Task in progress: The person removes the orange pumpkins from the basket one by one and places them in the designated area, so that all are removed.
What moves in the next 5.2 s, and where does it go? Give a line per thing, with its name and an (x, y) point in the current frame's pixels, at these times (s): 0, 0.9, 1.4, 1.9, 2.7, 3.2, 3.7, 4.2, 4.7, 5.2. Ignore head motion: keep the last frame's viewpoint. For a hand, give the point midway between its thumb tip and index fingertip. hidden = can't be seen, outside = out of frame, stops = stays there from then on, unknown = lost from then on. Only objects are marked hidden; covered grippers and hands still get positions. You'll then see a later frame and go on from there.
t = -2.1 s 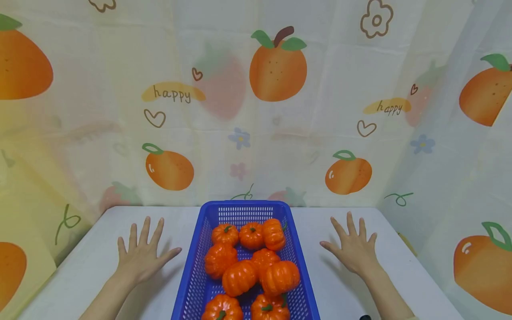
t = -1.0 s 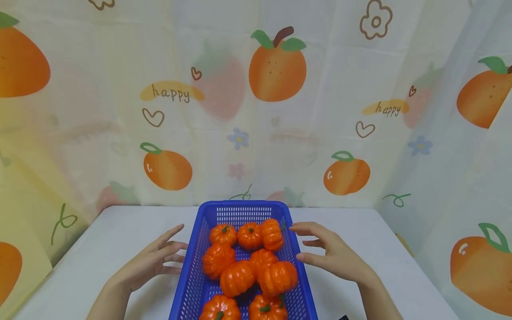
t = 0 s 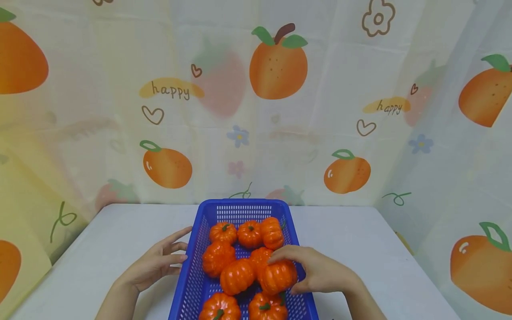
small orange pumpkin: (278, 276) (284, 241) (295, 224) (308, 210) (316, 201) (310, 208) (308, 212) stops
right hand: (275, 276) (285, 233) (298, 215) (312, 201) (314, 198) (307, 205) (306, 209) (310, 208) (320, 199) (302, 196)

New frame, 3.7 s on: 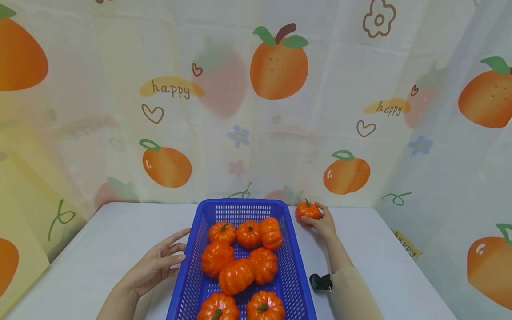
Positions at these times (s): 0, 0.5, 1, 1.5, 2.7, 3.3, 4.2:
right hand: (305, 210) (309, 209) (320, 199) (301, 196) (234, 266) (235, 277) (234, 272)

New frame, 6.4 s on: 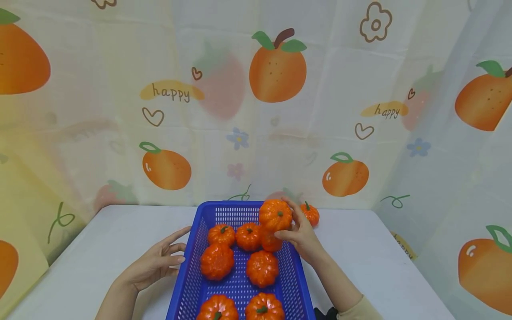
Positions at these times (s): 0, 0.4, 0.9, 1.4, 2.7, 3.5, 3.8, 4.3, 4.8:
small orange pumpkin: (275, 216) (306, 199) (332, 202) (340, 211) (339, 217) stops
right hand: (275, 213) (302, 197) (329, 199) (338, 209) (341, 216) (341, 202) (326, 194) (302, 193) (264, 228)

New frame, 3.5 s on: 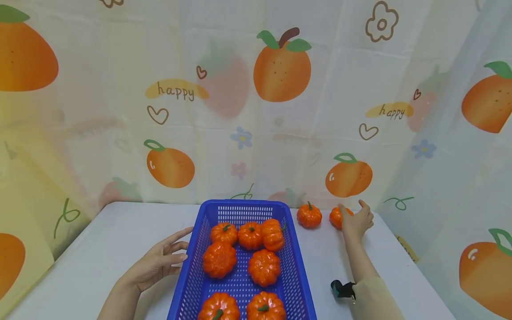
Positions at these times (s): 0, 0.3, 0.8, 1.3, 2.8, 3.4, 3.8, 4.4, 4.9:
small orange pumpkin: (266, 308) (266, 308) (266, 308) (266, 308) (264, 309) (262, 305) (261, 299) (260, 295) (263, 272)
right hand: (344, 203) (329, 194) (305, 193) (266, 227) (258, 313) (256, 308) (255, 298) (254, 288) (260, 266)

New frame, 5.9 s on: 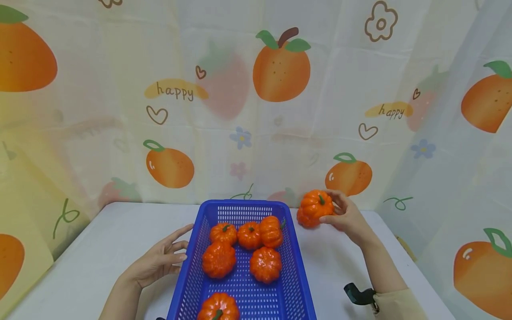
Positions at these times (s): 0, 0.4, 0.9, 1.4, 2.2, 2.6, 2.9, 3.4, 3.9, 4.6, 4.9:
small orange pumpkin: (317, 206) (343, 194) (370, 200) (376, 210) (371, 220) stops
right hand: (315, 203) (341, 191) (368, 199) (375, 211) (376, 222) (375, 223) (379, 222) (379, 209) (351, 196) (300, 208) (271, 226)

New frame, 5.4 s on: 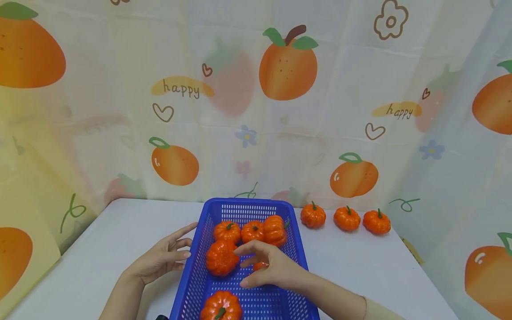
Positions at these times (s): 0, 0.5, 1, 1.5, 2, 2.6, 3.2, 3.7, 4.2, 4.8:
small orange pumpkin: (221, 308) (221, 308) (222, 310) (227, 308) (230, 305) (234, 282) (249, 255) (276, 228) (299, 215) (316, 220)
right hand: (233, 264) (219, 295) (218, 307) (226, 307) (224, 304) (229, 278) (246, 248) (274, 223) (298, 212) (316, 216)

